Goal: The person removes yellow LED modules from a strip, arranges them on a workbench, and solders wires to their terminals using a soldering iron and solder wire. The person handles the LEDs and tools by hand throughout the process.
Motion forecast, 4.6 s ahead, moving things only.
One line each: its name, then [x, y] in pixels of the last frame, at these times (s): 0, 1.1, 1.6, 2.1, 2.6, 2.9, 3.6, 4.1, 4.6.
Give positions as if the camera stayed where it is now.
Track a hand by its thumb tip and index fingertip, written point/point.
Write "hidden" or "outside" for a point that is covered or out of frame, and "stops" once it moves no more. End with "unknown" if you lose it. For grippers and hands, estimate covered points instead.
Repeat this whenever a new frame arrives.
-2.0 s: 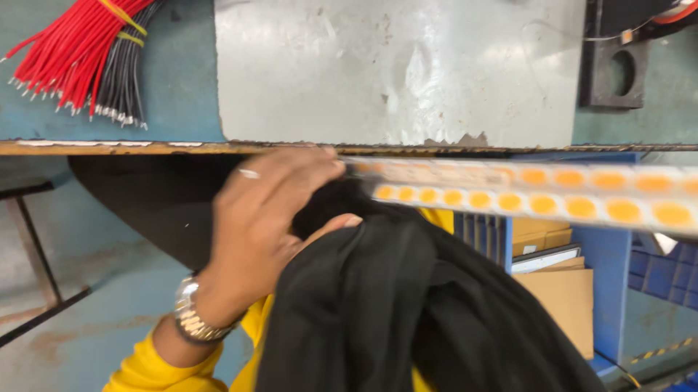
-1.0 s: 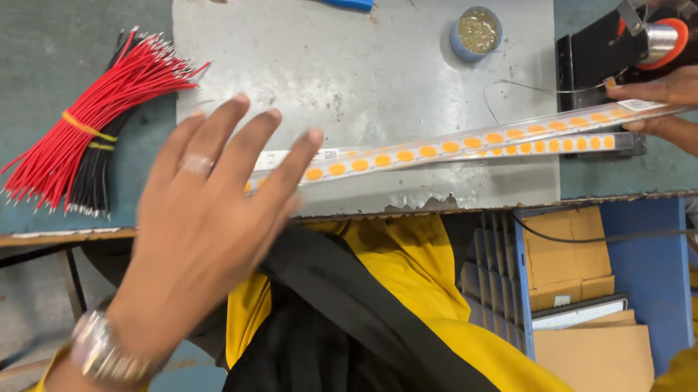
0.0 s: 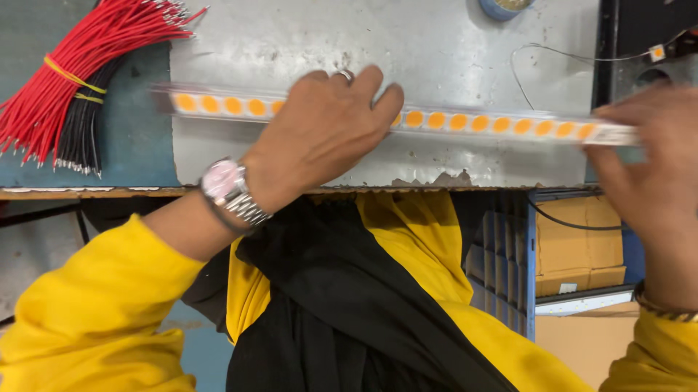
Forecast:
clear plastic LED tubes: [398, 118] hidden [78, 92] [54, 88] [60, 77] outside [195, 40] [271, 163] [317, 152]
right hand: [572, 147]/[594, 119] [345, 255]/[343, 209] [316, 263]/[297, 239] [245, 294]/[211, 281] [252, 227]/[238, 199] [240, 299]/[192, 311] [317, 273]/[297, 259] [481, 156]/[495, 119] [503, 155]/[501, 136]

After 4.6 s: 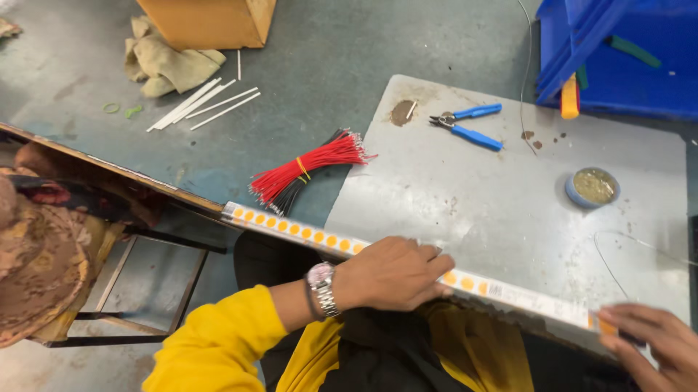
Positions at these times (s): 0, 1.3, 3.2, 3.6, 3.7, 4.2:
clear plastic LED tubes: [409, 267] [431, 333] [543, 387] [473, 368] [433, 328] [421, 285]
black tube end plug: hidden [514, 376] outside outside outside hidden
left hand: [444, 295]/[435, 269] [387, 297]/[392, 270] unknown
right hand: [599, 338]/[597, 317] outside/[538, 374] outside outside outside outside

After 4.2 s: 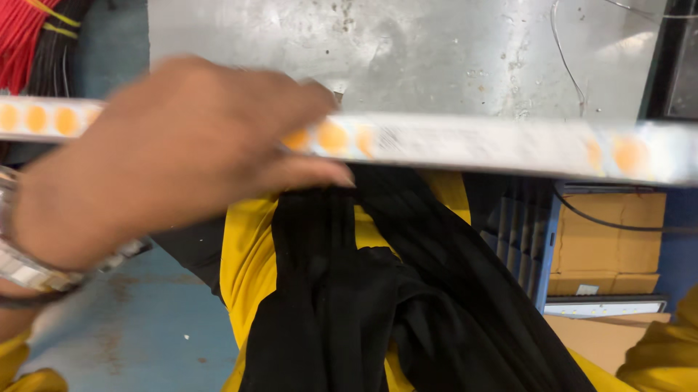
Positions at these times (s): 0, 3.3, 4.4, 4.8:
clear plastic LED tubes: [294, 136] [203, 92] [275, 239] [278, 246]
left hand: [330, 182]/[309, 111] [239, 179]/[195, 110] [340, 231]/[326, 215] [342, 229]/[326, 216]
right hand: [599, 187]/[616, 162] [637, 103]/[663, 85] [479, 165]/[478, 159] [478, 161]/[481, 162]

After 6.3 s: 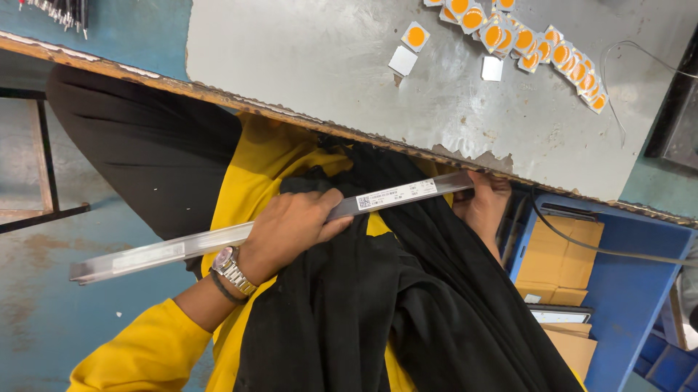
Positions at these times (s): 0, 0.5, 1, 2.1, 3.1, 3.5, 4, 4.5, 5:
clear plastic LED tubes: [278, 223] [279, 224] [284, 225] [277, 224] [278, 224] [260, 229] [264, 225] [252, 229] [247, 233]
left hand: [347, 220]/[331, 206] [347, 218]/[329, 206] [336, 225]/[324, 208] [345, 217]/[326, 202] [344, 219]/[330, 203] [341, 215]/[323, 197] [328, 215]/[317, 204] [325, 226]/[317, 214] [328, 222]/[319, 212]
right hand: [474, 170]/[480, 165] [477, 173]/[484, 170] [473, 185]/[474, 185] [473, 172]/[473, 174] [471, 181]/[466, 182] [475, 176]/[474, 168] [464, 170]/[463, 164] [469, 174]/[478, 163] [462, 169]/[471, 159]

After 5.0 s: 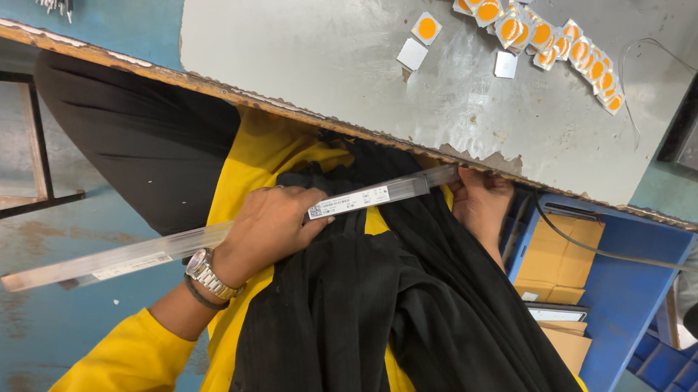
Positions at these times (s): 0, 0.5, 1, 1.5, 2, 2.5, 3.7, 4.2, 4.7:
clear plastic LED tubes: [245, 228] [254, 227] [252, 228] [245, 216] [362, 162] hidden hidden hidden hidden
pile of yellow LED modules: [532, 34] [532, 34] [532, 34] [532, 34] [532, 34] [532, 34] [532, 34] [532, 34] [557, 66]
left hand: [328, 218]/[319, 207] [334, 219]/[326, 203] [335, 214]/[324, 201] [354, 190]/[336, 183] [302, 202]/[286, 186] [276, 41]/[258, 11] [259, 66]/[257, 45] [331, 182]/[350, 172] [537, 78]/[558, 64]
right hand: [465, 166]/[474, 156] [465, 160]/[477, 153] [467, 162]/[465, 157] [437, 151]/[439, 145] [520, 107]/[536, 98] [488, 136]/[497, 121] [474, 183]/[493, 169] [472, 203]/[486, 191] [600, 182]/[602, 178]

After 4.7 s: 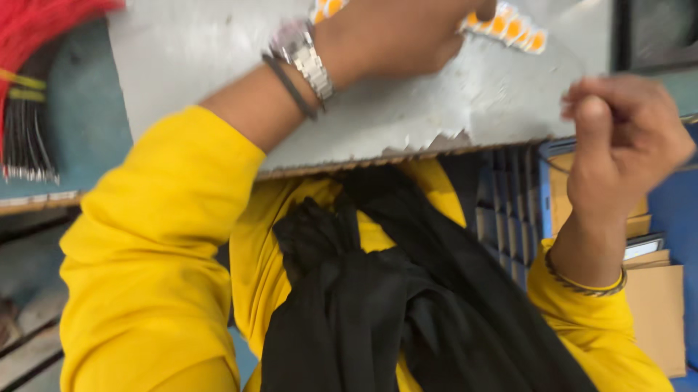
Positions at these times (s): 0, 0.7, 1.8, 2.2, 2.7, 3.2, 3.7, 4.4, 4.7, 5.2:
pile of yellow LED modules: [480, 22] [346, 34] [334, 33] [335, 36] [334, 27] stops
square yellow LED module: hidden [446, 71] [501, 52] [501, 52] [501, 52] [501, 52] [501, 52] [501, 52] [501, 52] hidden
square yellow LED module: hidden [419, 79] [455, 83] [481, 96] [481, 96] [481, 96] hidden hidden hidden hidden
square yellow LED module: hidden hidden hidden hidden [428, 103] [434, 97] [450, 92] hidden hidden hidden
left hand: [469, 40]/[483, 18] [374, 112]/[398, 83] [453, 150]/[440, 66] [455, 149]/[439, 63] [413, 174]/[398, 110] [425, 176]/[417, 101] [435, 185]/[434, 103] [418, 123]/[404, 52] [423, 121]/[405, 52] [425, 116]/[401, 35]
right hand: [573, 109]/[574, 104] [457, 100]/[448, 66] [467, 123]/[459, 92] [491, 124]/[490, 95] [441, 143]/[433, 110] [447, 132]/[443, 106] [464, 119]/[464, 87] [448, 85]/[441, 40] [446, 83]/[444, 34] [447, 105]/[433, 82]

